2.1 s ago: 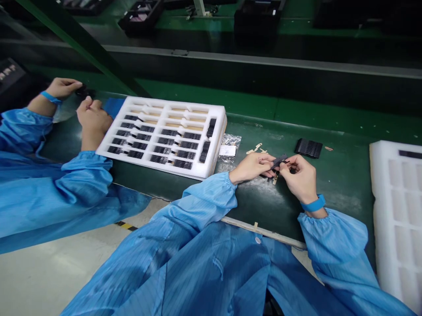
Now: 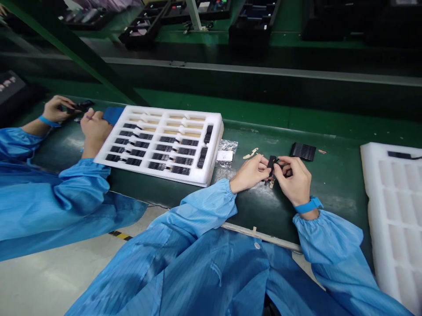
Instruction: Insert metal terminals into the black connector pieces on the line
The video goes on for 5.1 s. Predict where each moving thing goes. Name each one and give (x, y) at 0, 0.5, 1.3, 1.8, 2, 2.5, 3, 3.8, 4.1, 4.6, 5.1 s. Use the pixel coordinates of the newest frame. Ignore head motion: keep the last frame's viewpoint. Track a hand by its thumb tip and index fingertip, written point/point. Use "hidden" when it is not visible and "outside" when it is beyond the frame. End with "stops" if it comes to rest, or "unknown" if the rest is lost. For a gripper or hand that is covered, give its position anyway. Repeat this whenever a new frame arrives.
left hand: (272, 171)/(268, 166) (272, 172)/(270, 168) (270, 170)/(273, 165) (275, 165)/(272, 164) (275, 166)/(273, 165) (278, 165)/(275, 166) (277, 166)/(276, 170) (276, 165)/(276, 169) stops
right hand: (278, 165)/(278, 159) (279, 166)/(280, 168) (280, 164)/(285, 159) (280, 164)/(284, 164) (281, 163)/(285, 164) (282, 163)/(283, 162) (279, 166)/(282, 165) (288, 161)/(290, 164) (287, 160)/(290, 163) (288, 160)/(290, 163) (293, 156)/(290, 154)

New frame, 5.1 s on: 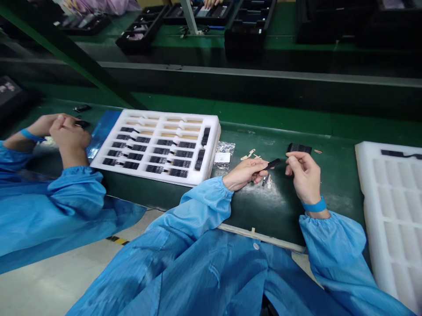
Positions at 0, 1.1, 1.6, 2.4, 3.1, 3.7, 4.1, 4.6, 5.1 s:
flat black connector piece: (272, 163) (276, 168) (271, 163) (272, 165) (300, 126) stops
flat black connector piece: hidden hidden hidden hidden (307, 159) (269, 167) (262, 155) (260, 153) (262, 160)
small gold and black terminal strip: hidden hidden hidden hidden hidden hidden (266, 178) (270, 168) (271, 172)
left hand: (271, 164)/(273, 169) (273, 169)/(275, 177) (273, 166)/(273, 167) (271, 167)/(272, 167) (266, 161)/(269, 167) (271, 165)/(271, 163) (261, 158)/(260, 157) (261, 158)/(259, 158) (271, 165)/(264, 169)
right hand: (289, 157)/(286, 156) (290, 159)/(274, 165) (268, 170)/(271, 158) (284, 158)/(278, 161) (299, 158)/(302, 154) (275, 169)/(271, 163) (264, 182)/(268, 175) (273, 164)/(276, 168) (271, 165)/(273, 177)

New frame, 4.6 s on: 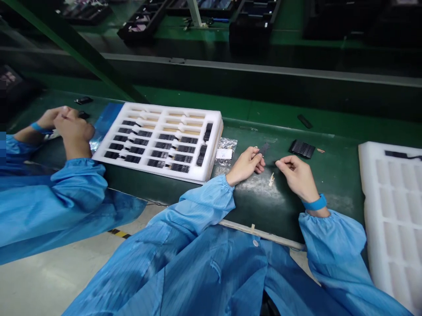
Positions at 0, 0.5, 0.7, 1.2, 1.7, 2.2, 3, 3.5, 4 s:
flat black connector piece: (262, 150) (264, 157) (263, 156) (265, 160) (266, 161) (252, 146) (264, 159) (241, 139) (251, 146)
small gold and black terminal strip: (272, 166) (272, 169) (269, 167) (271, 165) (270, 165) (275, 160) (271, 164) (250, 140) (262, 149)
left hand: (263, 155)/(261, 155) (273, 162)/(266, 166) (271, 161)/(265, 165) (267, 164)/(268, 164) (268, 165)/(269, 164) (255, 148)/(249, 155) (269, 165)/(267, 164) (251, 141)/(249, 142) (260, 149)/(258, 149)
right hand: (275, 162)/(278, 166) (273, 163)/(275, 175) (269, 169)/(270, 169) (274, 164)/(272, 164) (272, 165)/(271, 166) (277, 162)/(276, 163) (274, 165)/(272, 167) (279, 161)/(277, 161) (271, 164)/(265, 164)

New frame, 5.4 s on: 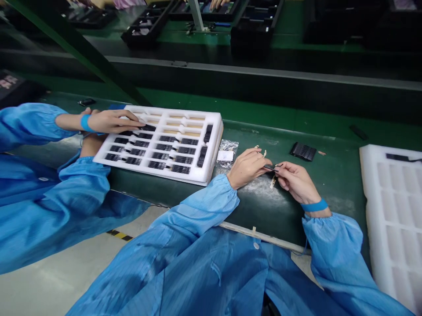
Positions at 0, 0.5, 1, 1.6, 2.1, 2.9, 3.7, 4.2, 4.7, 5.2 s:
right hand: (274, 167)/(277, 171) (277, 165)/(280, 165) (276, 166)/(279, 167) (275, 166)/(279, 167) (275, 166)/(279, 167) (275, 166)/(280, 167) (275, 167)/(280, 167) (275, 167)/(279, 167) (277, 166)/(280, 167) (285, 162)/(290, 156)

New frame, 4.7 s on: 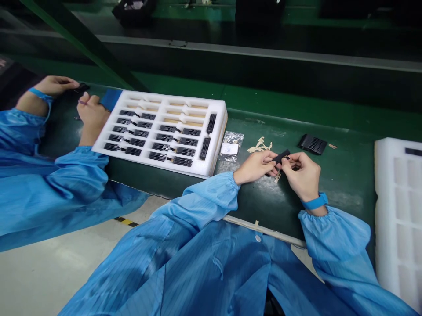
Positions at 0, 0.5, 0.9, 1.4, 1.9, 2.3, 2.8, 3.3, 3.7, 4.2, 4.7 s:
right hand: (283, 159)/(286, 161) (292, 156)/(298, 150) (290, 156)/(290, 154) (286, 157)/(288, 159) (286, 157)/(288, 160) (285, 158)/(289, 160) (294, 154)/(296, 151) (286, 158)/(288, 157) (286, 158)/(290, 151) (286, 158)/(289, 160) (287, 158)/(290, 160)

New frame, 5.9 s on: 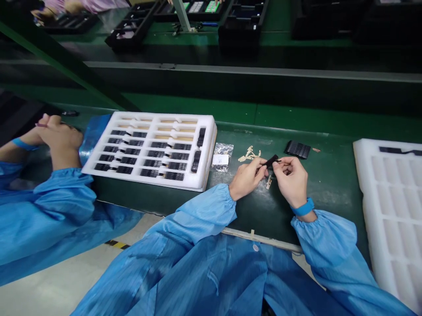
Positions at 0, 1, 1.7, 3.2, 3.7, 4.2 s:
left hand: (266, 169)/(268, 166) (269, 170)/(270, 167) (272, 169)/(270, 170) (271, 171)/(272, 174) stops
right hand: (274, 164)/(279, 161) (277, 162)/(281, 164) (278, 165)/(279, 163) (285, 162)/(287, 164) stops

